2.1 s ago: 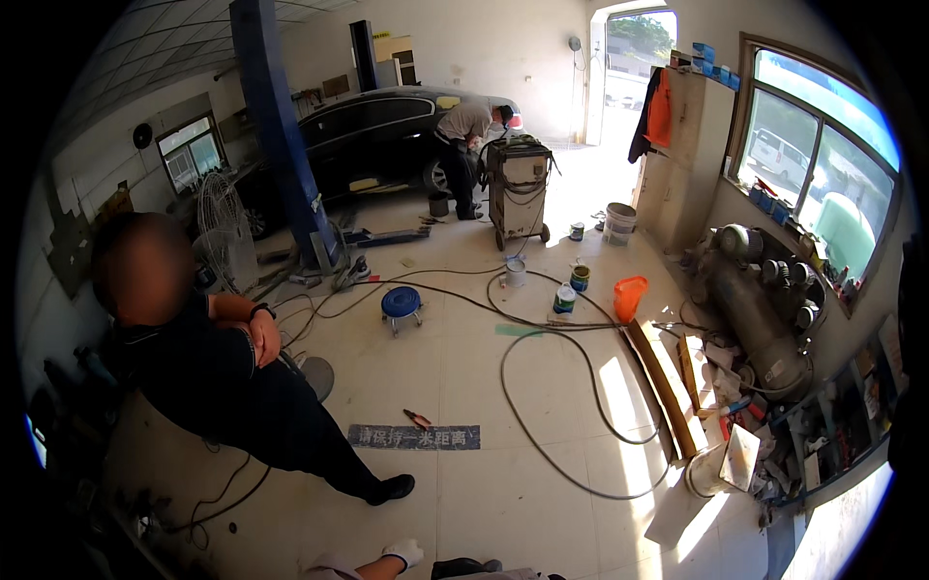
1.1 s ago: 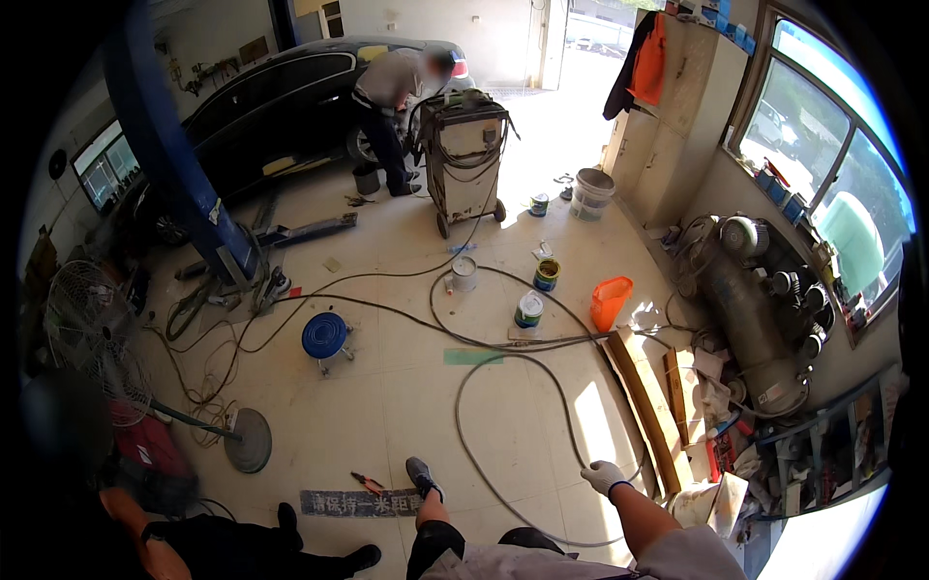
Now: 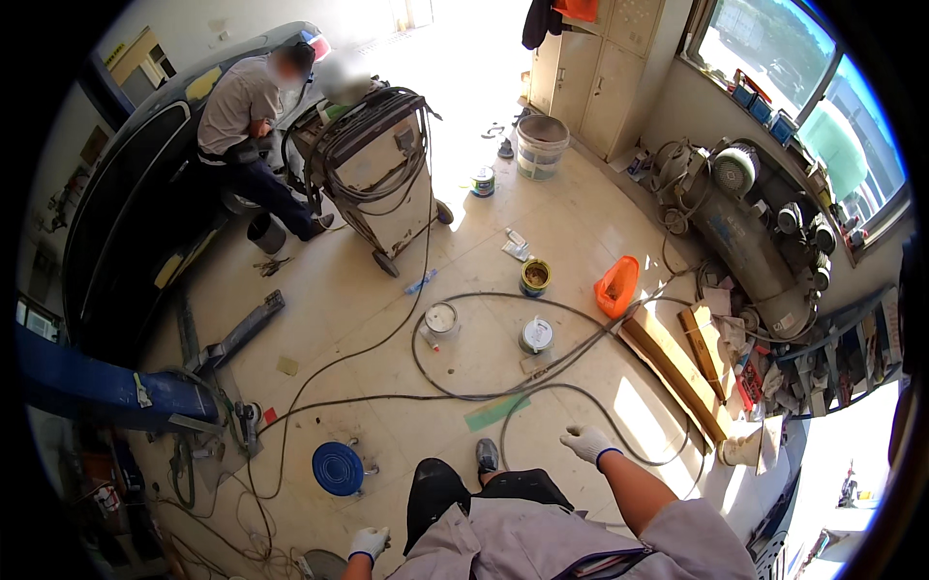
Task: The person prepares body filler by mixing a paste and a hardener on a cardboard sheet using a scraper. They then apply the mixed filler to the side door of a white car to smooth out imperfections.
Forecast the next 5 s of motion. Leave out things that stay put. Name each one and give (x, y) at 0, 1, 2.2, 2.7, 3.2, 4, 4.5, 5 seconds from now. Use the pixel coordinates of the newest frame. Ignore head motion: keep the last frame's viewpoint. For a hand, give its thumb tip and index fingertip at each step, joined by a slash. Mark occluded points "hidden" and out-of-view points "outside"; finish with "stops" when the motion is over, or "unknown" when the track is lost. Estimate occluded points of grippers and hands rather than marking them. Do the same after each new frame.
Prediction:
green and blue filler can: (483, 183) (483, 183) (479, 208) (492, 240) (492, 234) (508, 364) (455, 394) (432, 413)
white round can lid: (482, 174) (482, 174) (481, 198) (492, 232) (486, 226) (502, 355) (450, 389) (429, 413)
white and blue hardener tube: (515, 236) (515, 236) (515, 236) (530, 257) (502, 262) (540, 406) (470, 451) (454, 457)
left hand: (388, 528)/(388, 540) (408, 124)/(406, 111) unknown
right hand: (563, 439)/(570, 431) (521, 254)/(526, 262) (478, 225)/(478, 230) (512, 245)/(516, 248) (509, 251)/(510, 253) (545, 385)/(544, 381) (481, 434)/(479, 433) (458, 441)/(464, 436)

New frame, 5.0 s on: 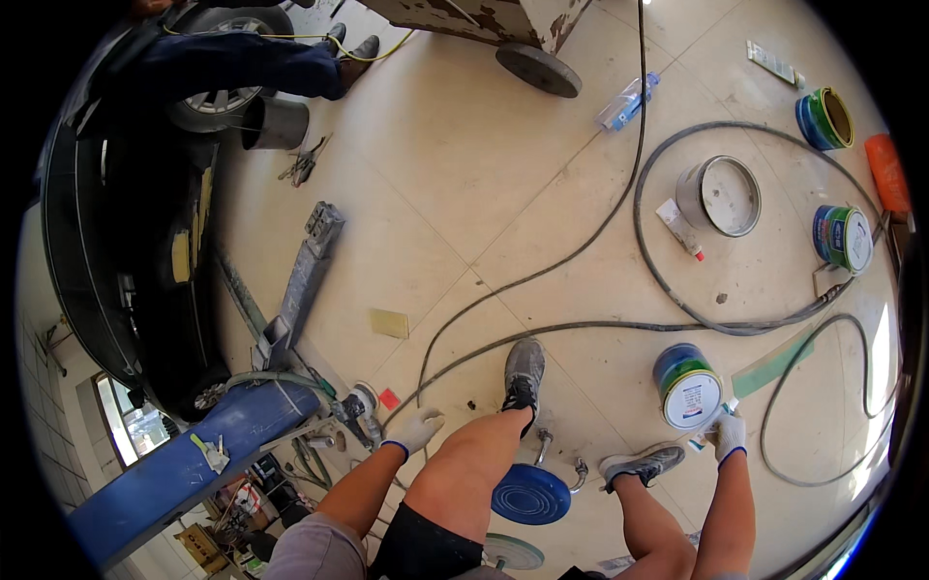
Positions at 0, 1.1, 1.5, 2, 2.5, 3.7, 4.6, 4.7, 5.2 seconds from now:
white and blue hardener tube: (701, 439) hidden hidden hidden hidden (705, 501) stops
yellowish rectangular mixing sheet: (388, 322) (387, 317) (389, 323) (422, 283) (697, 565) (680, 505) (688, 535) (692, 537) (634, 553)
dark metal scraper: hidden hidden hidden hidden hidden (767, 499) (776, 483) (779, 486) (690, 513)
left hand: (441, 420)/(435, 413) (407, 299)/(395, 330) (405, 306)/(393, 328) (435, 290)/(436, 265) (696, 538)/(738, 489) (679, 496)/(697, 466) (677, 509)/(712, 469) (676, 510)/(713, 470) (693, 517)/(705, 490)
right hand: (715, 420)/(719, 402) (764, 407)/(772, 403) (761, 386)/(770, 378) (692, 406)/(692, 378) (759, 522)/(732, 486) (753, 507)/(767, 501) (765, 486)/(769, 481) (769, 491)/(773, 485) (682, 521)/(686, 499)

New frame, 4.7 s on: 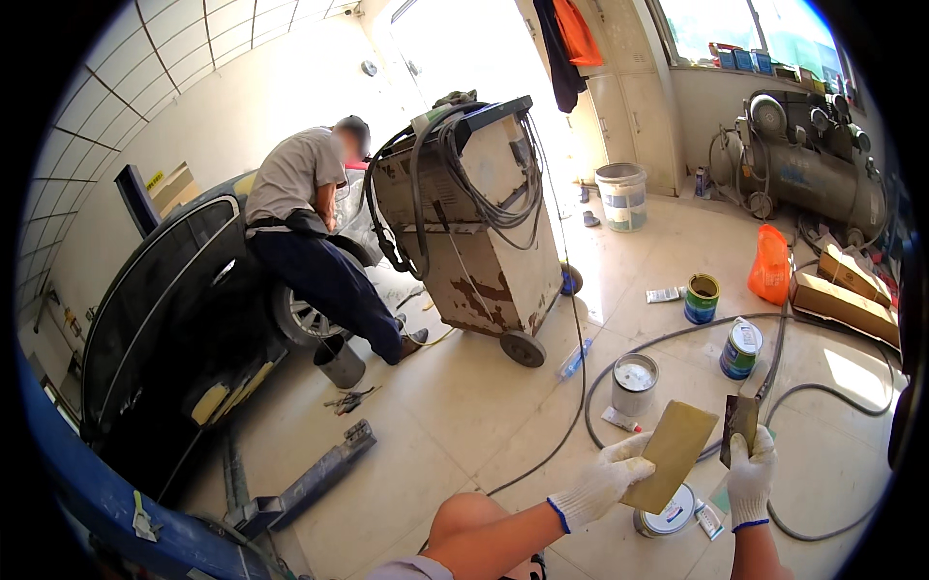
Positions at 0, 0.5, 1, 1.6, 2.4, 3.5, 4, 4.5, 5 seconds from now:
yellowish rectangular mixing sheet: (669, 457) (636, 506) (629, 512) (613, 488) (647, 482) (647, 477) (641, 477) (662, 464) (682, 463)
dark metal scraper: (739, 426) (685, 499) (692, 458) (714, 450) (720, 459) (687, 494) (664, 518) (693, 457) (717, 490)
left hand: (648, 465)/(660, 439) (665, 459)/(670, 459) (660, 448)/(666, 452) (622, 431)/(637, 455) (663, 464)/(657, 461) (651, 441)/(658, 451) (645, 442)/(649, 447) (658, 478)/(665, 451) (649, 487)/(676, 466)
right hand: (737, 437)/(736, 431) (680, 503)/(674, 497) (697, 468)/(692, 455) (721, 453)/(719, 438) (708, 475)/(704, 456) (698, 450)/(678, 476) (669, 480)/(659, 488) (691, 469)/(699, 438) (718, 489)/(716, 468)

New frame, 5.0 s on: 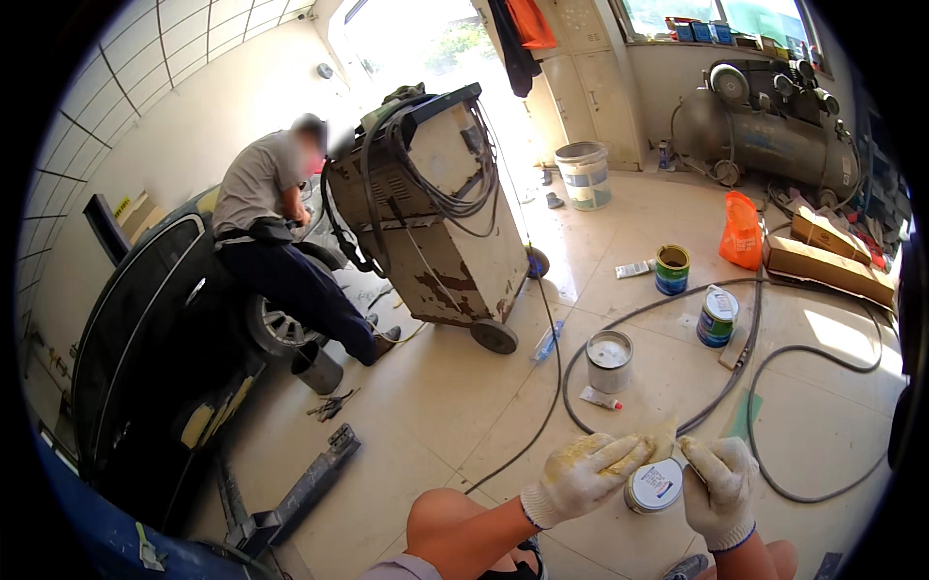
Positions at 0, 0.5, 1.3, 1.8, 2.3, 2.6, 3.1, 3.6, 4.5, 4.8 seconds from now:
white round can lid: (656, 483) (656, 483) (656, 483) (656, 483) (656, 483) (656, 483) (656, 483) (656, 483) (669, 487) (642, 542)
yellowish rectangular mixing sheet: (653, 441) (649, 449) (631, 438) (633, 450) (596, 438) (600, 436) (626, 463) (600, 467) (622, 503) (595, 557)
dark metal scraper: (694, 465) (696, 451) (680, 429) (669, 439) (678, 433) (677, 444) (750, 400) (679, 498) (683, 508) (680, 509)
left hand: (622, 469)/(646, 445) (644, 485)/(672, 465) (643, 463)/(647, 448) (645, 473)/(650, 453) (605, 463)/(611, 434) (586, 423)/(614, 402) (623, 464)/(630, 437) (595, 455)/(599, 456) (640, 484)/(637, 478) (625, 540)/(628, 537)
right hand: (695, 465)/(689, 444) (700, 436)/(689, 418) (676, 443)/(685, 414) (656, 457)/(656, 427) (681, 436)/(678, 422) (681, 441)/(675, 421) (761, 394)/(760, 381) (685, 490)/(682, 491) (694, 501)/(693, 496) (683, 504)/(684, 498)

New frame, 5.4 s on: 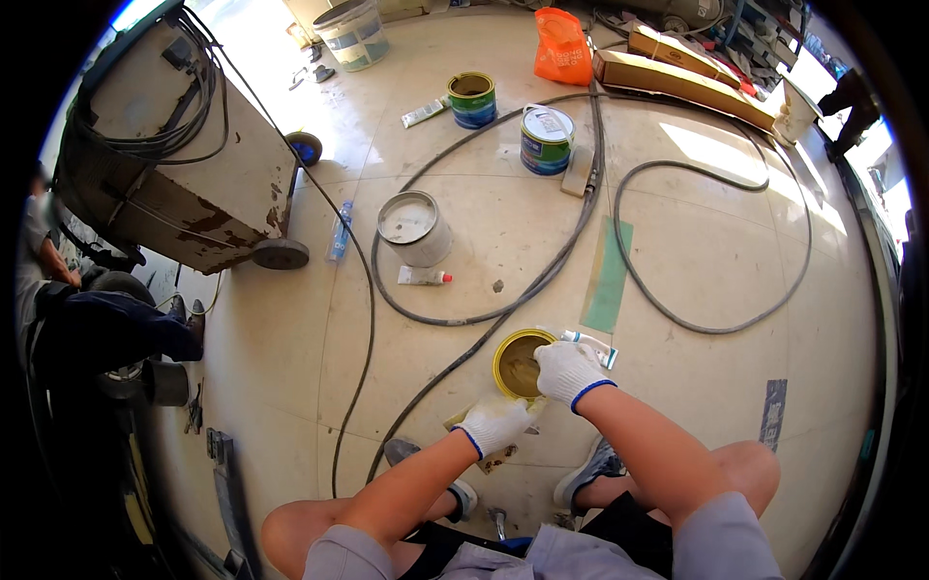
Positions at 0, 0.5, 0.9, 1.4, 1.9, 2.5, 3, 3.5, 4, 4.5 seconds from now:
green and blue filler can: (525, 364) (525, 364) (525, 364) (525, 364) (525, 364) (525, 364) (525, 364) (540, 368) (528, 389) (536, 395)
white round can lid: (528, 428) (533, 419) (536, 413) (535, 415) (547, 420) (545, 418) (546, 420) (528, 424) (509, 427) (519, 424)
yellowish rectangular mixing sheet: (486, 447) (495, 446) (495, 449) (497, 450) (507, 454) (504, 456) (507, 463) (508, 460) (457, 462) (458, 444)
dark metal scraper: (553, 389) (536, 392) (524, 394) (521, 387) hidden hidden hidden (516, 377) (515, 401) (513, 427)
left hand: (530, 416)/(531, 405) (529, 421)/(529, 411) (519, 421)/(538, 406) (516, 422)/(532, 412) (530, 421)/(542, 407) (529, 425)/(538, 414) (530, 428)/(541, 417) (526, 427)/(528, 422) (487, 437)/(492, 427) (497, 439)/(502, 425)
right hand: (549, 372)/(547, 366) (517, 371)/(519, 373) (513, 374)/(514, 377) (525, 373)/(526, 372) (527, 361)/(529, 362) (528, 363)/(530, 365) (520, 371)/(521, 374) (521, 379)/(519, 378) (506, 399)/(510, 403) (514, 412)/(514, 413)

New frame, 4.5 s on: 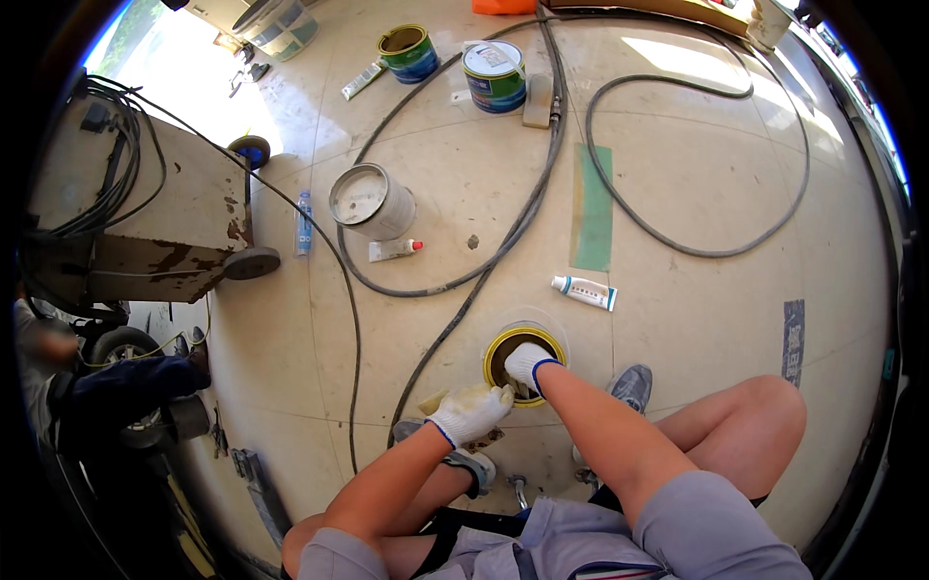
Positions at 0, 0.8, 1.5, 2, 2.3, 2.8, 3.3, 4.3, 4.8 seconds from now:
white round can lid: (514, 394) (507, 414) (505, 402) (510, 340) (509, 341) (503, 346) (504, 345) (511, 447) (511, 447)
yellowish rectangular mixing sheet: (462, 420) (482, 427) (484, 399) (494, 349) (510, 393) (478, 403) (496, 405) (467, 351) (433, 400)
dark metal scraper: (520, 389) (526, 371) (632, 342) (659, 318) (651, 311) (641, 312) (634, 313) (529, 351) (476, 429)
left hand: (501, 408)/(504, 391) (505, 402)/(501, 399) (485, 365)/(476, 351) (477, 320)/(461, 311) (526, 365)/(502, 313) (511, 361)/(502, 339) (520, 372)/(514, 346) (419, 347)/(447, 317) (373, 392)/(419, 343)
right hand: (517, 373)/(518, 373) (531, 364)/(527, 354) (668, 357)/(636, 294) (704, 345)/(665, 261) (696, 341)/(655, 256) (686, 340)/(647, 254) (676, 336)/(639, 259) (569, 388)/(550, 342) (536, 433)/(497, 450)

